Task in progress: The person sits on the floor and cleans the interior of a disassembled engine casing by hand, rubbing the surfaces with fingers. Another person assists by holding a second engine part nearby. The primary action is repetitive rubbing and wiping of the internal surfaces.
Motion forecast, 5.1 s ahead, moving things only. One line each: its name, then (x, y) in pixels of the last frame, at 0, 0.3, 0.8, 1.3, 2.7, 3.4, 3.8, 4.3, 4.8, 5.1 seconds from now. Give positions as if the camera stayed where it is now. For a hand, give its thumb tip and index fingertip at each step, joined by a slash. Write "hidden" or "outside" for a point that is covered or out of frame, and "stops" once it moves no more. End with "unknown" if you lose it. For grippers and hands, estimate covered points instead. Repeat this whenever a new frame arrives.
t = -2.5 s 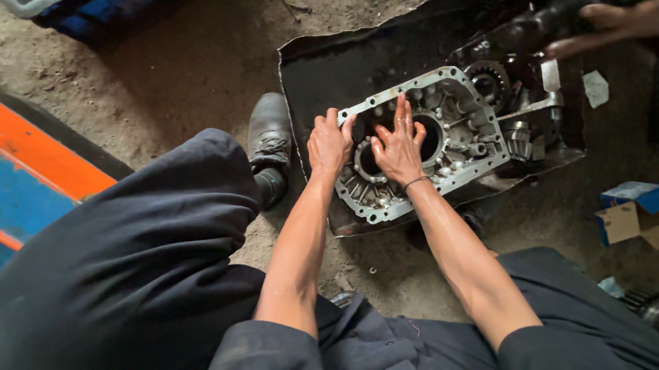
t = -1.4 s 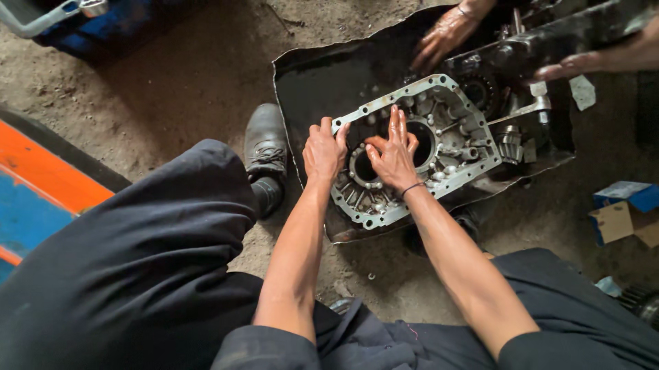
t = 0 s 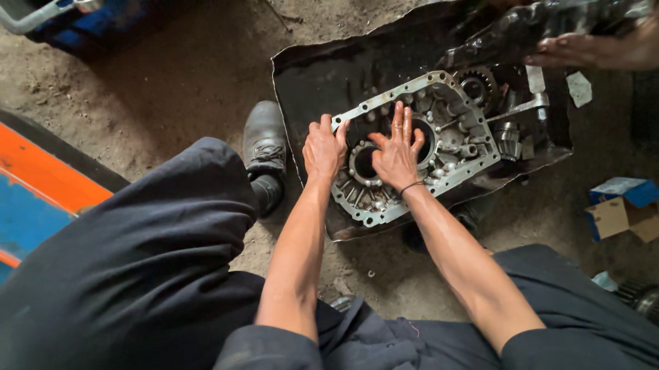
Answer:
right hand: (375, 152)/(369, 138) (373, 151)/(365, 136) (378, 149)/(371, 138) (378, 154)/(370, 133) (376, 149)/(366, 136) (381, 151)/(371, 140) (380, 150)/(370, 135) (383, 155)/(370, 140) (363, 157)/(358, 143) (360, 156)/(357, 144)

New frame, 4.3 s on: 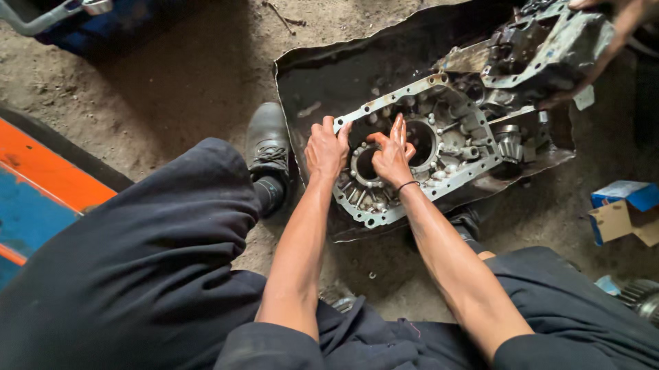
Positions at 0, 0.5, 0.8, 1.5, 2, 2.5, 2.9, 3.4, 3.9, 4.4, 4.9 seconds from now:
right hand: (383, 156)/(371, 142) (364, 158)/(359, 145) (361, 158)/(358, 146) (359, 156)/(355, 150) (361, 153)/(361, 144) (358, 155)/(354, 148) (358, 150)/(357, 143) (355, 148)/(357, 142) (355, 150)/(359, 149) (352, 146)/(354, 140) (351, 143)/(349, 138)

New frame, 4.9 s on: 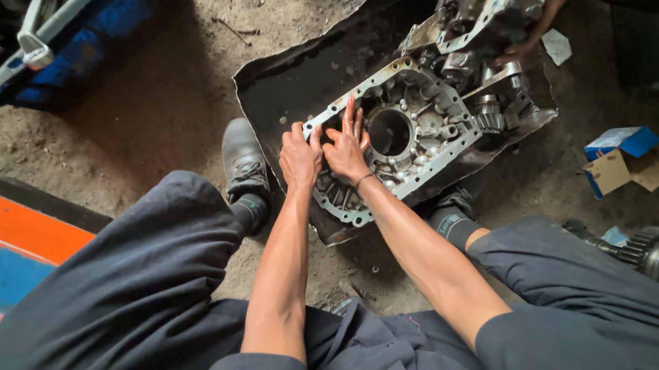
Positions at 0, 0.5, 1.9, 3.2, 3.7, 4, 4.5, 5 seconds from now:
silver aluminium engine casing with two round bores: (386, 142) (393, 146) hidden (372, 148) stops
right hand: (326, 145)/(324, 140) (330, 144)/(328, 150) (305, 179)/(304, 175) (326, 166)/(316, 151) (330, 154)/(320, 141) (328, 163)/(316, 148) stops

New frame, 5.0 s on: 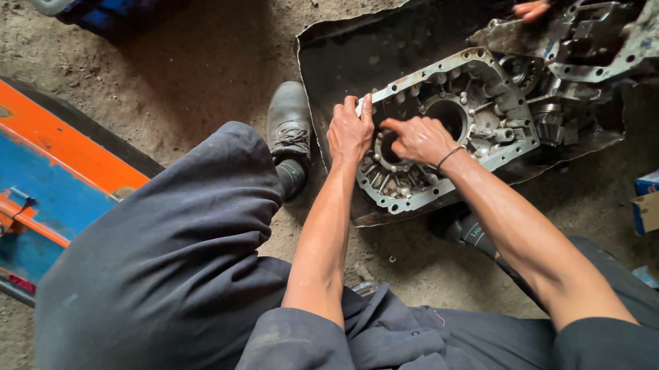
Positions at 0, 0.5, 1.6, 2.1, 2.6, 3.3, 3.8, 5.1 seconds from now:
silver aluminium engine casing with two round bores: (441, 129) (441, 128) (442, 129) (441, 131) (444, 131) (441, 131) (440, 129) (437, 81)
left hand: (369, 96)/(357, 101) (368, 95)/(355, 100) (368, 97)/(356, 101) (369, 97)/(357, 101) (370, 96)/(357, 101) (368, 97)/(356, 101) (365, 97)/(354, 101) (394, 41)/(358, 23)
right hand: (397, 138)/(385, 122) (398, 145)/(384, 121) (397, 135)/(385, 118) (396, 140)/(385, 121) (392, 133)/(385, 119) (391, 135)/(382, 118) (390, 138)/(381, 121) (380, 109)/(393, 89)

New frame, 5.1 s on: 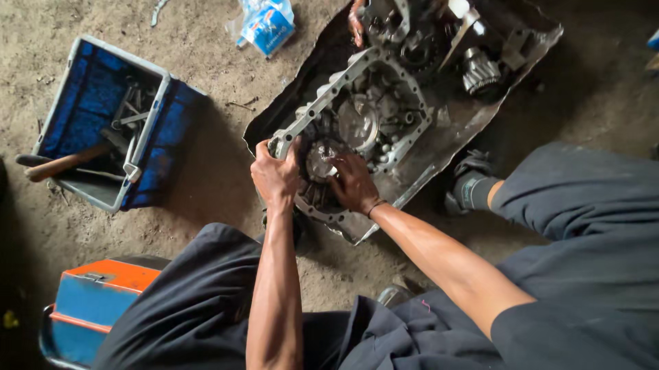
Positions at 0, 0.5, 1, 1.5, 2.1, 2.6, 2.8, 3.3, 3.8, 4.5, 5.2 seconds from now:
silver aluminium engine casing with two round bores: (350, 139) (355, 139) (361, 141) (363, 152) (361, 152) (370, 160) (364, 158) (363, 162) stops
left hand: (298, 140)/(272, 144) (303, 153)/(283, 139) (308, 155)/(293, 140) (305, 162)/(290, 155) (297, 165)/(286, 166) (308, 167)/(297, 165) stops
right hand: (332, 178)/(330, 160) (336, 189)/(335, 172) (339, 169)/(340, 142) (351, 163)/(347, 154) (350, 188)/(362, 168) (352, 181)/(360, 169) (346, 181)/(338, 164) (346, 178)/(338, 169) (345, 173)/(338, 166) stops

